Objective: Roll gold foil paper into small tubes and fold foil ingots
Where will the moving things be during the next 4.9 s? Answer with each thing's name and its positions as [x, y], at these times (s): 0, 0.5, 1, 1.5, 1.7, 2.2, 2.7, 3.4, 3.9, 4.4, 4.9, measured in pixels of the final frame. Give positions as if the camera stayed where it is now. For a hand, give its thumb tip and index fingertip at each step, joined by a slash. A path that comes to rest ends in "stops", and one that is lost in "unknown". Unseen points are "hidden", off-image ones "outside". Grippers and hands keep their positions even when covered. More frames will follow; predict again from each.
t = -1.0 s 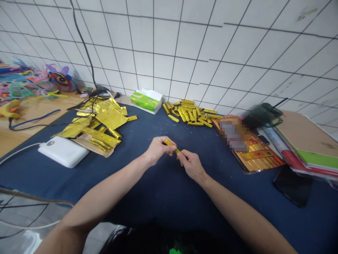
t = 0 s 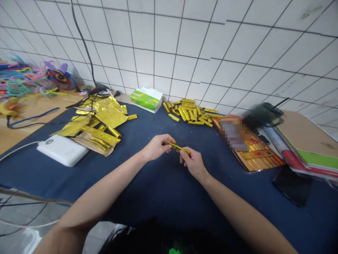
folded gold foil strip: [178, 147] [178, 152] [176, 148] [173, 147] [176, 147] [178, 152] [176, 153] [176, 158] [174, 154] [174, 154] [174, 151]
left hand: [172, 147]/[175, 144] [176, 151]/[177, 155] [171, 142]/[169, 146] [169, 139]/[168, 138] [169, 140]/[167, 136] [173, 153]/[174, 150] [174, 151]/[179, 149] [176, 155]/[184, 152] [174, 152]/[179, 151] [174, 150]/[177, 144] [171, 146]/[176, 144]
right hand: [181, 150]/[177, 154] [177, 154]/[180, 163] [181, 152]/[181, 160] [180, 154]/[178, 161] [183, 148]/[181, 158] [186, 144]/[186, 155] [182, 149]/[183, 158] [183, 147]/[183, 156] [181, 150]/[182, 147] [183, 148]/[185, 150] [183, 150]/[183, 145]

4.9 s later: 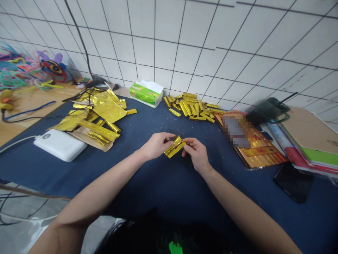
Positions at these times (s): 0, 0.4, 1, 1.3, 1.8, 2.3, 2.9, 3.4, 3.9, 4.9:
folded gold foil strip: [175, 147] [174, 145] [177, 155] [182, 162] [186, 159] [178, 135] [180, 138] [179, 142] [178, 147] [177, 153]
left hand: [172, 142]/[177, 140] [173, 143]/[178, 143] [179, 146]/[182, 141] [182, 153]/[179, 152] [182, 147]/[176, 148] [171, 134]/[167, 138] [172, 137]/[170, 141] [176, 145]/[178, 140] [176, 148]/[183, 147] [174, 152]/[182, 154]
right hand: [184, 146]/[184, 141] [183, 145]/[185, 141] [184, 146]/[185, 148] [181, 149]/[183, 151] [183, 144]/[184, 146] [184, 143]/[186, 141] [188, 141]/[189, 141] [187, 142]/[186, 144] [186, 142]/[186, 144] [184, 144]/[184, 148]

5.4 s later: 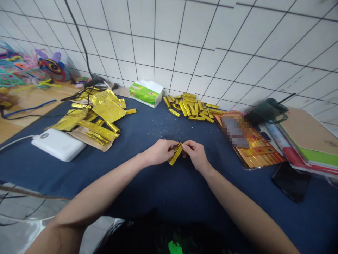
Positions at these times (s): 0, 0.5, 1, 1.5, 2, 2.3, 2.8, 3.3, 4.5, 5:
folded gold foil strip: [176, 154] [175, 154] [175, 154] [175, 153] [176, 152] [178, 151] [179, 150] [179, 150] [180, 149] [179, 147]
right hand: [182, 145]/[182, 149] [182, 147]/[182, 150] [180, 147]/[181, 150] [180, 146]/[180, 149] [181, 144]/[181, 148] [182, 143]/[184, 148] [184, 140]/[185, 146] [184, 142]/[187, 147] [185, 141]/[186, 144] [181, 145]/[183, 138]

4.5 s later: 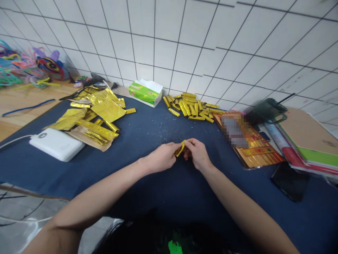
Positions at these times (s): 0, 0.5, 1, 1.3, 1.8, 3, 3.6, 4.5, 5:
folded gold foil strip: [180, 149] [179, 147] [177, 147] [177, 146] [178, 146] [179, 142] [178, 143] [181, 142] [181, 141]
left hand: [172, 155]/[184, 155] [171, 153]/[181, 152] [171, 151]/[182, 148] [172, 150]/[182, 147] [174, 149]/[182, 146] [177, 146]/[183, 142] stops
right hand: [184, 141]/[185, 144] [180, 145]/[183, 138] [176, 150]/[177, 143] [176, 150]/[177, 144] [178, 148]/[177, 142] [183, 148]/[179, 143] [179, 150]/[176, 144] [180, 149]/[183, 143] [180, 149]/[180, 144]

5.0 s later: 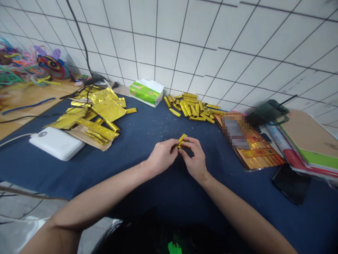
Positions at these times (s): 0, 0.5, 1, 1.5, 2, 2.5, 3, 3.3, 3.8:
folded gold foil strip: [182, 141] [181, 141] [182, 140] [181, 141] [180, 143] [180, 144] [181, 145] stops
right hand: [181, 149]/[180, 145] [181, 149]/[178, 144] [182, 149]/[181, 145] [185, 147]/[189, 135] [185, 146]/[186, 140] [182, 148]/[183, 146] [182, 149]/[182, 146] [182, 150]/[180, 148] [182, 149]/[180, 152]

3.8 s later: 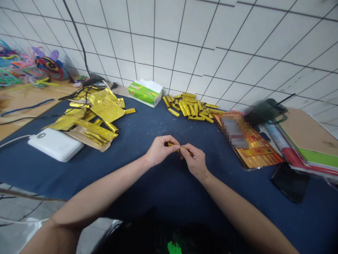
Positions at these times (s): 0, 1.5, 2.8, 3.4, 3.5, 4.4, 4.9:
left hand: [180, 147]/[178, 147] [179, 145]/[177, 144] [177, 141]/[176, 142] [177, 142]/[176, 139] [179, 144]/[176, 139] [173, 136]/[172, 136] [178, 145]/[176, 143]
right hand: [181, 149]/[179, 152] [183, 146]/[181, 144] [184, 144]/[181, 144] [184, 143]/[182, 142] [183, 144]/[182, 142] [185, 143]/[182, 140] [181, 146]/[179, 143]

